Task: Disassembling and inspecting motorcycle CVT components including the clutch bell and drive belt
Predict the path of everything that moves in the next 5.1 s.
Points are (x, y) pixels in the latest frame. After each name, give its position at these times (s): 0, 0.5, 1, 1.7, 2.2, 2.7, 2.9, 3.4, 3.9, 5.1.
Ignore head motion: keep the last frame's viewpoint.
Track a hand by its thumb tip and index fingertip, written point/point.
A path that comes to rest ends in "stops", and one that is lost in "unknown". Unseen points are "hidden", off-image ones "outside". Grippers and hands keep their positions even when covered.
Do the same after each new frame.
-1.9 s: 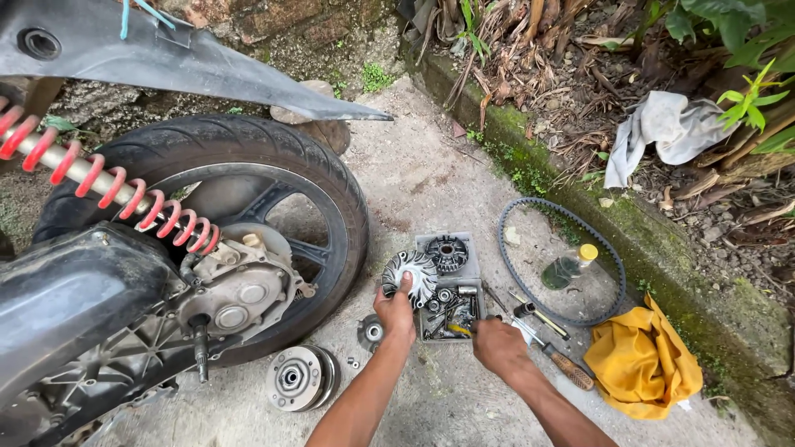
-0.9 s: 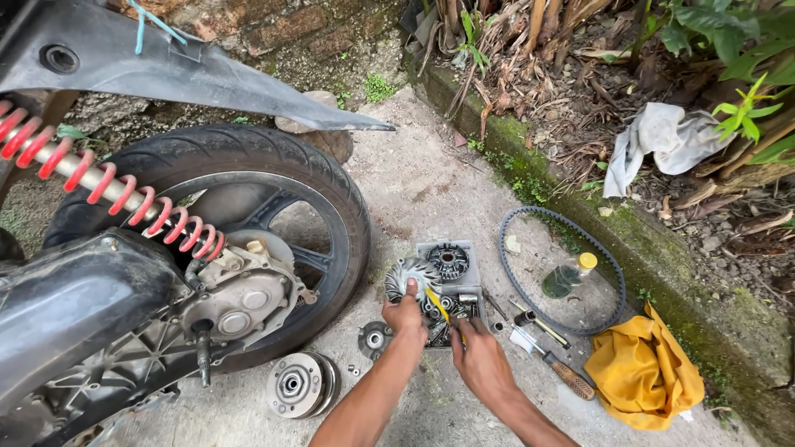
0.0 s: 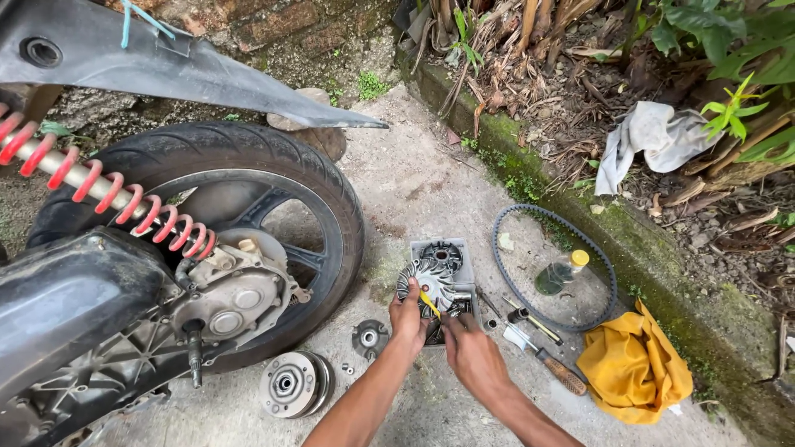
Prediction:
finned metal drive pulley face: (425, 286) (434, 292) (404, 291) (407, 286) (413, 283) (402, 285) (393, 280) (410, 283) (398, 288) (402, 277)
yellow toothbrush: (436, 312) (434, 311) (473, 328) (471, 310) (443, 313) (441, 313) (461, 326) (475, 308) (431, 319) (434, 312)
left hand: (411, 281)/(417, 288) (405, 286)/(419, 289) (397, 286)/(390, 288) (407, 289)/(397, 290) (411, 287)/(389, 288) (400, 285)/(388, 291) (392, 282)/(379, 287) (407, 285)/(394, 291) (398, 290)/(379, 292) (401, 280)/(372, 285)
right hand: (449, 329)/(446, 319) (452, 333)/(446, 322) (491, 332)/(483, 334) (480, 326)/(478, 312) (454, 335)/(449, 324) (452, 332)/(448, 323) (474, 339)/(472, 336) (483, 321)/(481, 311) (442, 339)/(438, 327) (448, 333)/(446, 320)

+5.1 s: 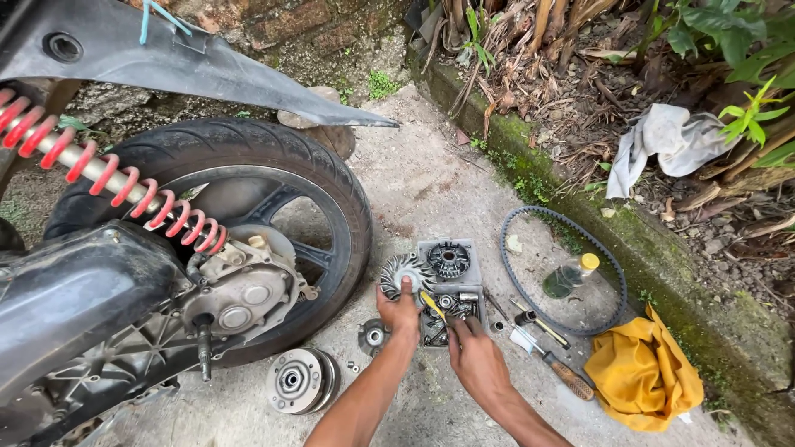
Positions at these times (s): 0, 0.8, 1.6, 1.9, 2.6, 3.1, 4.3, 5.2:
yellow toothbrush: (440, 314) (456, 312) (468, 311) (444, 313) (452, 298) (455, 310) (465, 313) (454, 309)
left hand: (407, 282)/(378, 287) (405, 289)/(377, 295) (411, 286)/(385, 288) (413, 292)/(386, 293) (419, 293)/(391, 295) (422, 286)/(392, 286) (410, 284)/(383, 285) (422, 289)/(390, 285)
right hand: (454, 335)/(451, 323) (464, 331)/(460, 317) (476, 332)/(473, 315) (455, 333)/(452, 322) (465, 322)/(463, 304) (466, 333)/(463, 317) (475, 328)/(472, 315) (464, 323)/(460, 313)

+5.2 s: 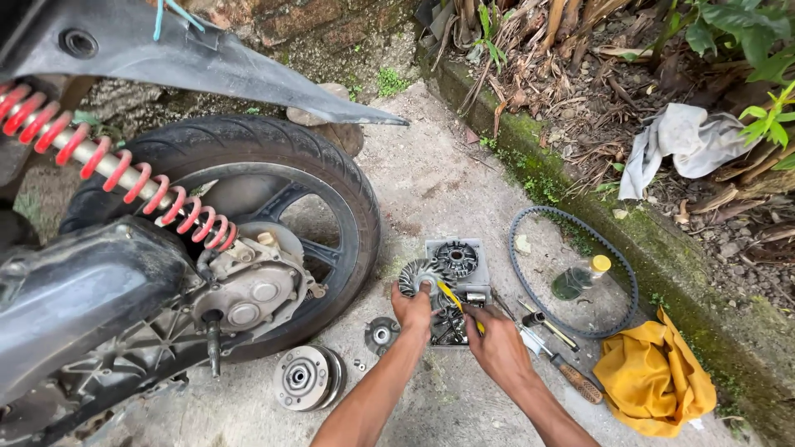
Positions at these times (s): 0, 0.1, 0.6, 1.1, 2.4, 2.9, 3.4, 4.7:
yellow toothbrush: (460, 307) (462, 311) (471, 325) (474, 328) (453, 313) (454, 320) (451, 311) (480, 314)
right hand: (469, 321)/(466, 311) (472, 328)/(468, 317) (481, 340)/(478, 329) (488, 336)/(485, 334) (464, 336)/(459, 318) (467, 348)/(461, 332) (461, 337)/(457, 318) (491, 329)/(486, 314)

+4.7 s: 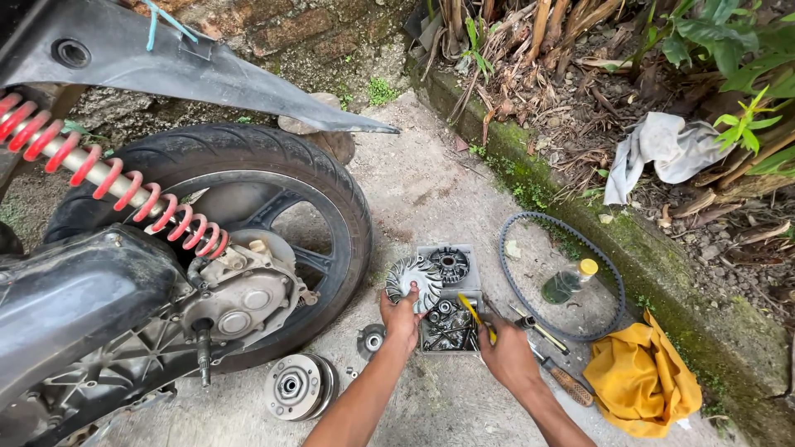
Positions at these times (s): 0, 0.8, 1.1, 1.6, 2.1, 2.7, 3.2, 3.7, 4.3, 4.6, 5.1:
finned metal drive pulley face: (414, 284) (413, 283) (415, 282) (410, 281) (417, 276) (416, 282) (413, 280) (410, 284) (411, 287) (427, 294) (414, 287)
yellow toothbrush: (476, 317) (454, 316) (451, 316) (452, 318) (452, 315) (447, 324) (448, 321) (450, 313) (460, 314) (457, 305) (465, 329)
left hand: (415, 291)/(387, 287) (417, 291)/(382, 293) (416, 288)/(388, 281) (410, 289)/(378, 285) (418, 286)/(387, 274) (415, 294)/(398, 272) (415, 293)/(400, 283) (416, 296)/(386, 286) (419, 297)/(386, 290) (431, 302)/(399, 295) (416, 294)/(384, 287)
right hand: (487, 331)/(482, 316) (465, 337)/(459, 322) (463, 337)/(456, 323) (464, 327)/(458, 324) (461, 326)/(457, 321) (456, 334)/(452, 333) (455, 335)/(454, 326) (456, 330)/(457, 318) (465, 326)/(466, 320) (462, 318)/(462, 314) (480, 338)/(478, 336)

